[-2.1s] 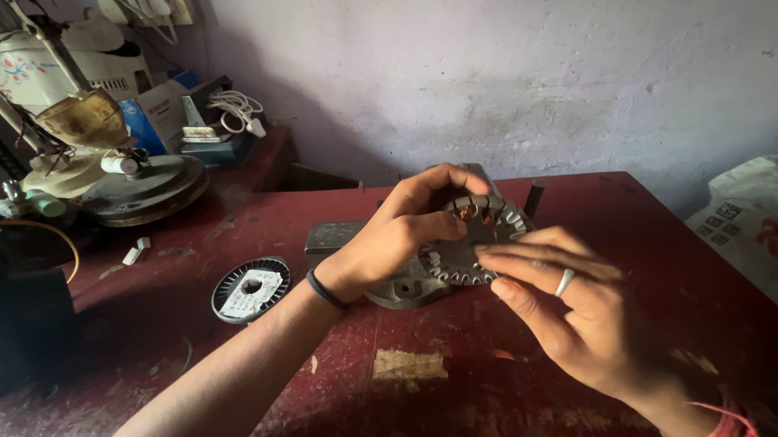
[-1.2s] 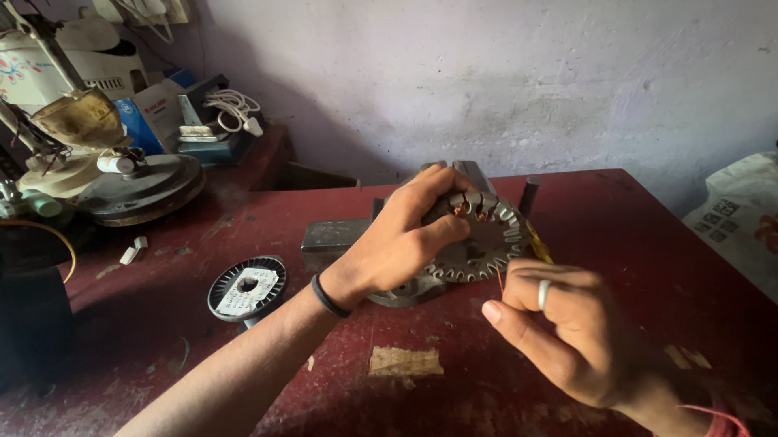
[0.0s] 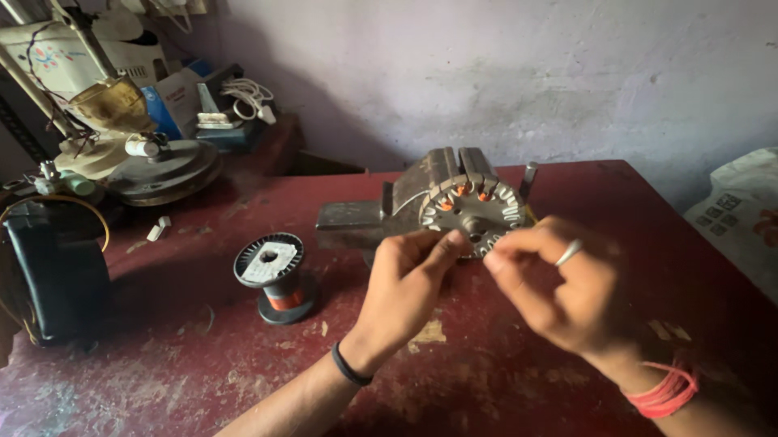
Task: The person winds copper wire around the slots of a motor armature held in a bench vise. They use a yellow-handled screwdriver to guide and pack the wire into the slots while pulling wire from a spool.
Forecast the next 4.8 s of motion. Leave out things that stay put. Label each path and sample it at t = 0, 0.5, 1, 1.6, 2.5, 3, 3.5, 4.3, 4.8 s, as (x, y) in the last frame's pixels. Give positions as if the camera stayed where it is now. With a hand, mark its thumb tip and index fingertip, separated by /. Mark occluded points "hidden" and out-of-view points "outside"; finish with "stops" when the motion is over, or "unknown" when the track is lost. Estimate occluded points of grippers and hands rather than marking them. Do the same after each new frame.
copper wire strand: (477, 250) (486, 230) (479, 233) (486, 226) (476, 241) (481, 262) (482, 301) (472, 304) (468, 307)
left hand: (460, 234)/(472, 251) (481, 240)/(489, 274) (472, 262)/(465, 247) (494, 288)/(492, 212) (457, 268)/(466, 265) (482, 350)/(500, 325) (355, 228)/(352, 163) (231, 100)/(245, 69) (231, 68)/(260, 68)
right hand: (496, 255)/(503, 249) (494, 216)/(481, 186) (498, 214)/(489, 193) (495, 212)/(474, 189) (497, 214)/(484, 205) (480, 210)/(477, 198) (484, 209)/(482, 198) (488, 212)/(484, 200) (487, 216)/(484, 208)

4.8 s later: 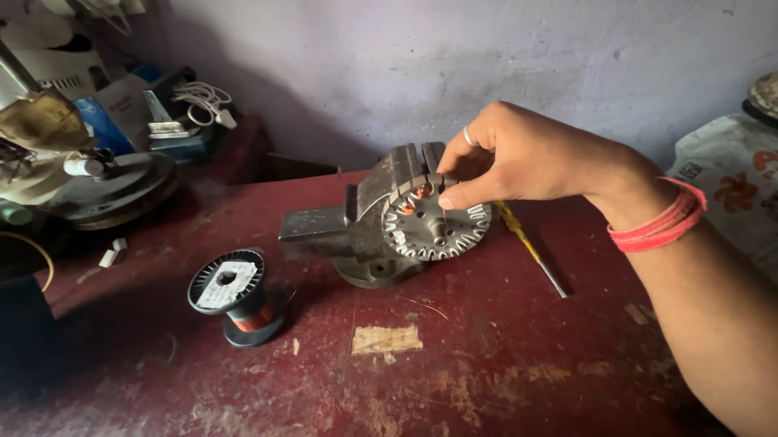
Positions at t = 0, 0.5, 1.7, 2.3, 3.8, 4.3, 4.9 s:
copper wire strand: (428, 307) (398, 153) (466, 193) (456, 168) (458, 197) (459, 213) (459, 219)
right hand: (448, 205)/(446, 197) (457, 210)/(446, 179) (486, 199)/(481, 189) (463, 166)/(458, 159) (476, 165)/(460, 169) (475, 192)/(449, 189) (456, 201)/(441, 187)

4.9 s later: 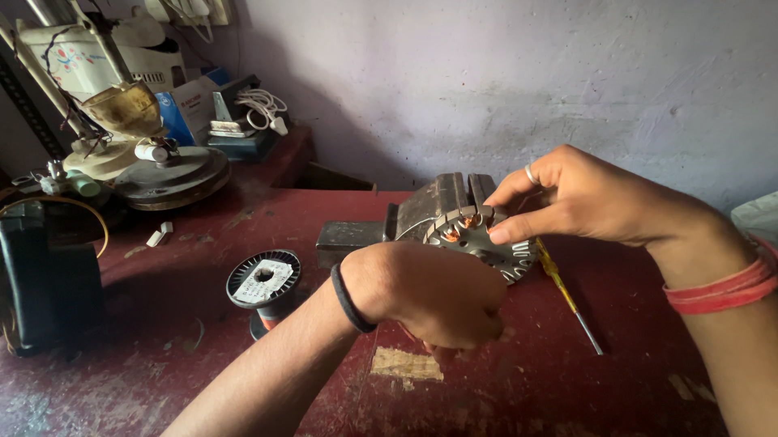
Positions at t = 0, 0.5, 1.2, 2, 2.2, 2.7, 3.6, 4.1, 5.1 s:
copper wire strand: (498, 257) (500, 269) (499, 259) (489, 246) (496, 211) (515, 172) (508, 232) (496, 260) (493, 274)
left hand: (510, 339)/(460, 357) (484, 371)/(464, 377) (495, 335)/(461, 342) (483, 210)/(515, 192) (478, 210)/(508, 192) (491, 208)/(511, 197) (526, 291)/(509, 304) (486, 374)/(462, 391) outside
right hand: (497, 240)/(481, 224) (503, 252)/(485, 235) (516, 252)/(499, 221) (497, 263)/(522, 274) (500, 206)/(512, 226) (531, 142)/(531, 164) (555, 172)/(530, 187) (534, 248)/(514, 234) (495, 259)/(478, 243)

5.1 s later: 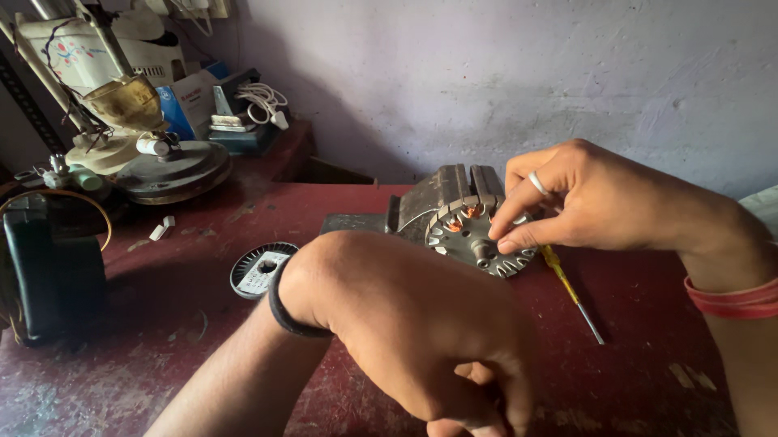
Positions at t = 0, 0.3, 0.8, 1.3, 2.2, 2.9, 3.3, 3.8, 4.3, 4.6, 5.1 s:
copper wire strand: (503, 267) (501, 259) (499, 228) (501, 232) (505, 241) (502, 250) (503, 252) (500, 258) (498, 258) (497, 263) (504, 285)
left hand: outside (497, 420)/(488, 435) (474, 281)/(452, 308) (482, 303)/(453, 326) (491, 344)/(462, 344) (501, 361)/(471, 360) (508, 363)/(475, 362) (494, 364)/(463, 366) (502, 378)/(464, 370) (506, 395)/(469, 386) outside/(543, 429)
right hand: (504, 252)/(486, 236) (508, 237)/(498, 232) (520, 212)/(521, 218) (510, 192)/(507, 204) (514, 208)/(496, 201) (502, 216)/(495, 206) (496, 227)/(491, 210) (498, 233)/(492, 215) (494, 228)/(491, 218) (487, 229)/(491, 221) (483, 224)/(485, 210)

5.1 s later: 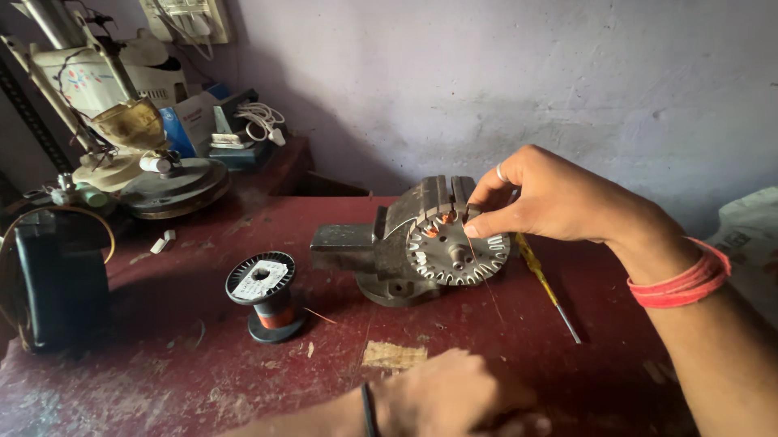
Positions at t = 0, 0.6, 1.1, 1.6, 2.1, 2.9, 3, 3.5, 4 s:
copper wire strand: (489, 289) (482, 287) (481, 274) (465, 298) (496, 306) (469, 296) (484, 305) (488, 259) (496, 267)
left hand: (543, 434)/(529, 426) (487, 329)/(490, 356) (486, 378)/(513, 380) (446, 285)/(466, 288) (489, 351)/(502, 339) (464, 305)/(477, 295) (469, 325)/(482, 312) (490, 382)/(488, 374) (475, 244)/(464, 165)
right hand: (467, 232)/(470, 220) (508, 250)/(511, 207) (498, 320)/(489, 301) (445, 417)/(442, 408) (532, 301)/(494, 297) (459, 396)/(453, 397) (485, 344)/(472, 339) (510, 297)/(506, 280) (528, 287)/(517, 275)

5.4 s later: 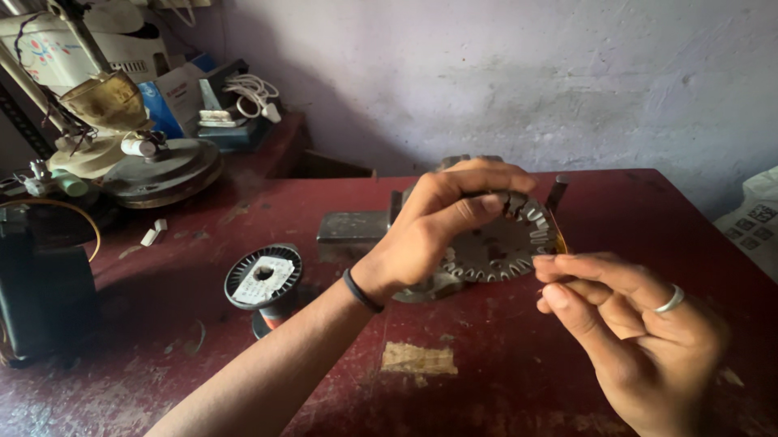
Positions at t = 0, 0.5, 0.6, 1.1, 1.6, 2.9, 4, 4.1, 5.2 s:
copper wire strand: (554, 231) (506, 262) (504, 262) (504, 265) (511, 284) (491, 302) (483, 318) (483, 318) (518, 311)
left hand: (494, 205)/(529, 188) (471, 202)/(522, 185) (468, 204)/(522, 186) (463, 197)/(507, 190) (463, 183)/(494, 188) (513, 229)/(496, 204) (403, 125)/(440, 141) (417, 138)/(446, 144) (504, 237)/(519, 198)
right hand: (558, 292)/(565, 258) (556, 326)/(517, 255) (551, 332)/(511, 257) (536, 350)/(501, 268) (534, 324)/(512, 311) (494, 372)/(488, 363) (469, 416)/(478, 426) (471, 416)/(479, 425) (579, 360)/(541, 367)

